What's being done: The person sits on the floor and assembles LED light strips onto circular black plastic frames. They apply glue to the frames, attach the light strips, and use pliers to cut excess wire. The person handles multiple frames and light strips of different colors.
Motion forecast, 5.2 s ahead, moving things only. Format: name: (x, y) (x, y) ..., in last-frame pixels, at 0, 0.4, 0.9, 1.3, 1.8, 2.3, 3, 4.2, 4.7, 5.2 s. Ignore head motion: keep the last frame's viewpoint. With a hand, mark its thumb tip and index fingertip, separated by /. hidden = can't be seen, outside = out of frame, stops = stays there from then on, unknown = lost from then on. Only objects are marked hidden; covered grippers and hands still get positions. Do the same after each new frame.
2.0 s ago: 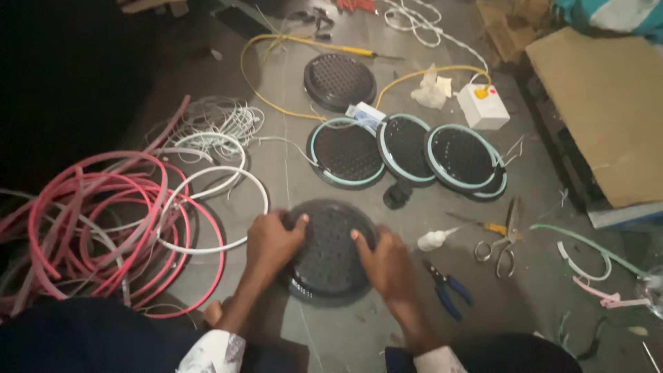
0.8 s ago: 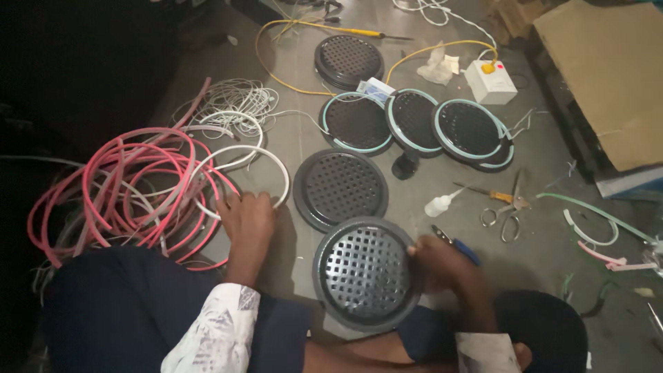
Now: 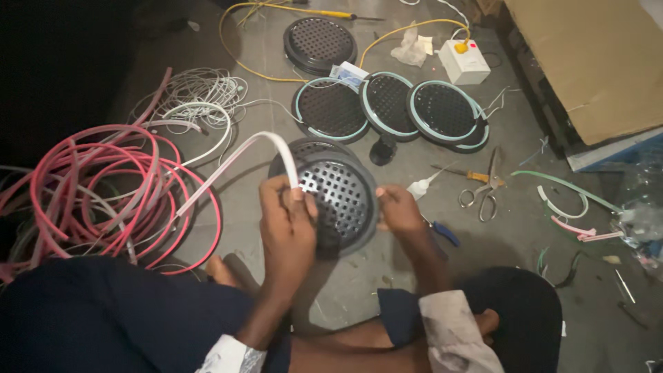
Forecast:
pink and white LED strip: (252, 140) (259, 172) (274, 225) (280, 218) (346, 262) (340, 262) (331, 261) (344, 268) (346, 218) (270, 158)
left hand: (299, 191)/(297, 185) (265, 176)/(265, 169) (255, 204)/(261, 203) (163, 168)/(177, 178) (350, 279)/(349, 266) (354, 269)/(349, 263) (355, 268)/(348, 246) (376, 277)/(377, 263) (309, 247)/(307, 228) (255, 168)/(234, 156)
right hand: (382, 190)/(383, 190) (372, 192)/(371, 205) (365, 204)/(354, 197) (374, 210)/(369, 207) (377, 195)/(358, 195) (369, 197)/(345, 186) (346, 239)/(333, 184) (397, 189)/(383, 174) (422, 182)/(419, 160) (378, 199)/(380, 196)

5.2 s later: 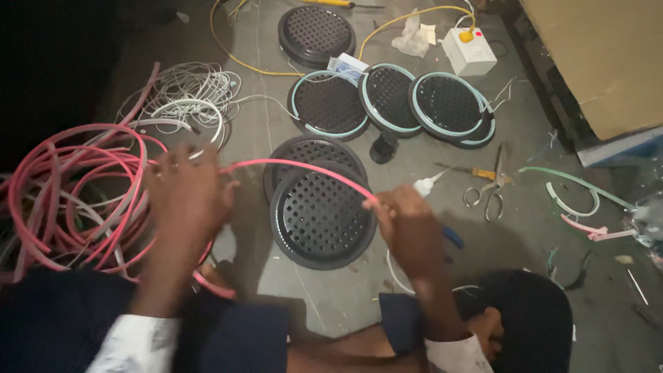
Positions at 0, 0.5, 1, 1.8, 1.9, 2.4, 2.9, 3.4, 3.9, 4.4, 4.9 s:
black perforated round frame: (323, 216) (312, 224) (308, 234) (311, 231) stops
pink and white LED strip: (254, 163) (248, 173) (230, 160) (225, 155) (224, 157) (226, 157) (218, 148) (186, 157) (145, 150) (248, 265) (298, 280)
left hand: (238, 174)/(215, 160) (295, 226)/(260, 194) (289, 199)/(261, 188) (293, 229)/(266, 185) (291, 227)/(265, 181) (295, 192)/(286, 170) (288, 189)/(288, 172) (207, 119)/(197, 113) (129, 96)/(122, 91) (242, 155)/(242, 152) (287, 201)/(290, 187)
right hand: (370, 204)/(372, 202) (358, 203)/(361, 202) (338, 195)/(333, 187) (325, 179)/(309, 176) (330, 182)/(311, 177) (327, 189)/(307, 173) (326, 177)/(321, 162) (237, 265)/(207, 248) (231, 230)/(233, 226) (365, 217)/(360, 214) (371, 221)/(371, 201)

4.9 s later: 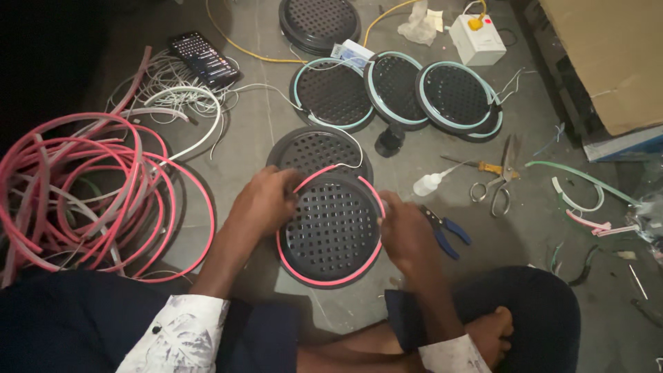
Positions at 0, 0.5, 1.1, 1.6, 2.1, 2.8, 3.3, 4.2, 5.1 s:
left hand: (294, 197)/(296, 181) (292, 199)/(300, 182) (297, 196)/(314, 176) (297, 207)/(320, 177) (300, 207)/(321, 176) (298, 205)/(320, 175) (293, 187)/(306, 175) (301, 188)/(313, 175) (302, 180)/(304, 170)
right hand: (381, 216)/(381, 196) (376, 217)/(368, 201) (377, 210)/(368, 195) (372, 216)/(365, 196) (377, 216)/(371, 201) (370, 214)/(360, 196) (372, 213)/(375, 191) (374, 215)/(366, 200) (374, 214)/(371, 198)

